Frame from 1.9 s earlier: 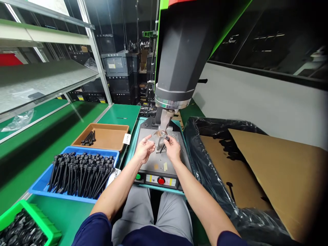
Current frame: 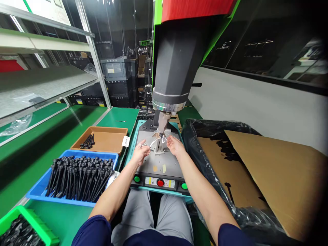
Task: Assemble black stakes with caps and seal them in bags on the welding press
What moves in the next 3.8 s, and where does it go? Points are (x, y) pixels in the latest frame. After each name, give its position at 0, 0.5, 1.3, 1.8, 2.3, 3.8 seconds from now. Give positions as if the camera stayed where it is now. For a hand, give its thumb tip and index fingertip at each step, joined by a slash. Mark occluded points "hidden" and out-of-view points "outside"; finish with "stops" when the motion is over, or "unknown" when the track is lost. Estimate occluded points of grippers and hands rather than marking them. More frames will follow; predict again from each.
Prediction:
left hand: (151, 147)/(145, 140) (151, 149)/(146, 144) (153, 150)/(147, 143) (152, 150)/(148, 145) (142, 163)/(138, 158) (154, 154)/(150, 151)
right hand: (169, 135)/(170, 136) (170, 138)/(172, 140) (174, 138)/(175, 138) (176, 140)/(174, 141) (181, 154)/(181, 156) (184, 184)/(192, 175)

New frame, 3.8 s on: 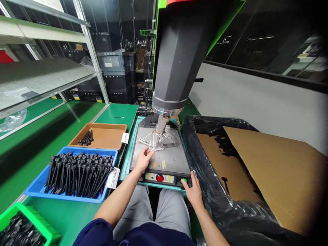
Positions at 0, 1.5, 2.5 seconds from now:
black plastic stake: (158, 141) (157, 138) (170, 159)
left hand: (154, 151)/(150, 147) (154, 138)/(150, 134) unknown
right hand: (183, 179)/(191, 170) (161, 132)/(161, 130) (165, 158)/(167, 151)

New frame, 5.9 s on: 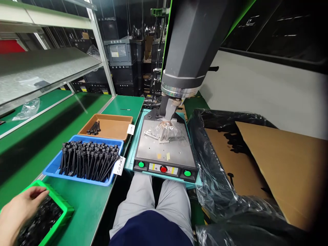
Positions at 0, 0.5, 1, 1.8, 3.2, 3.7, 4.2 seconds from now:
black plastic stake: hidden (229, 188) (174, 173) (175, 170) (172, 176) (175, 158) (175, 144)
small black cap: hidden (130, 150) (157, 157) (160, 159) (170, 159) hidden hidden

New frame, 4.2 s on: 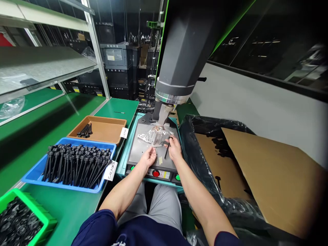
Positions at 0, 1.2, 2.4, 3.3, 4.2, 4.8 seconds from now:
black plastic stake: (168, 148) (157, 135) stops
right hand: (170, 138)/(169, 136) (161, 128)/(162, 126) (168, 128)/(166, 126) (170, 124)/(171, 124) (168, 129)/(170, 128) (163, 130)/(165, 131)

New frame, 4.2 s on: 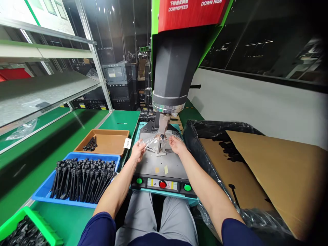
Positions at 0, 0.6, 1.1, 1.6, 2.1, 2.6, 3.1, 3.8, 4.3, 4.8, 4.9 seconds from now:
black plastic stake: (160, 145) (160, 145) (160, 145) (162, 139) (161, 138) (161, 138) (160, 145) stops
clear plastic bag: (158, 139) (158, 139) (158, 141) (169, 138) (170, 143) (170, 143) (161, 144) stops
left hand: (146, 143)/(142, 139) (152, 145)/(148, 144) (148, 144)/(146, 139) (168, 147)/(167, 136) (165, 148)/(167, 136) (165, 148)/(168, 137) (142, 172)/(137, 162) (139, 180)/(133, 169) (137, 174)/(133, 166) (157, 151)/(159, 152) (154, 150)/(156, 151)
right hand: (171, 136)/(172, 136) (166, 138)/(168, 139) (166, 138)/(168, 139) (167, 139)/(168, 140) (177, 152)/(175, 154) (182, 165)/(183, 166) (191, 182)/(196, 178) (188, 187)/(196, 180) (195, 179)/(196, 176) (166, 147)/(166, 144) (167, 145)/(168, 141)

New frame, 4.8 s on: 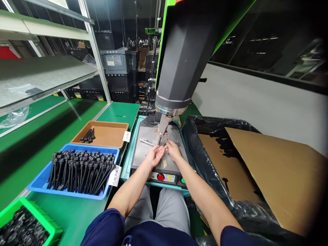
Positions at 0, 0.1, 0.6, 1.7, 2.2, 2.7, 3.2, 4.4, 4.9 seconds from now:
black plastic stake: (159, 139) (159, 139) (160, 138) (173, 159) (166, 165) (97, 169) (61, 176) hidden hidden
left hand: (157, 145)/(158, 146) (154, 144)/(155, 145) (154, 142)/(153, 142) (154, 151)/(152, 149) (165, 171)/(163, 166) (97, 170)/(99, 166) (61, 178)/(62, 175) (28, 241)/(27, 241) (56, 195)/(55, 189)
right hand: (166, 142)/(166, 138) (167, 139)/(168, 135) (165, 134)/(165, 129) (173, 152)/(175, 149) (165, 162)/(167, 156) (164, 167)/(165, 162) (165, 171)/(165, 166) unknown

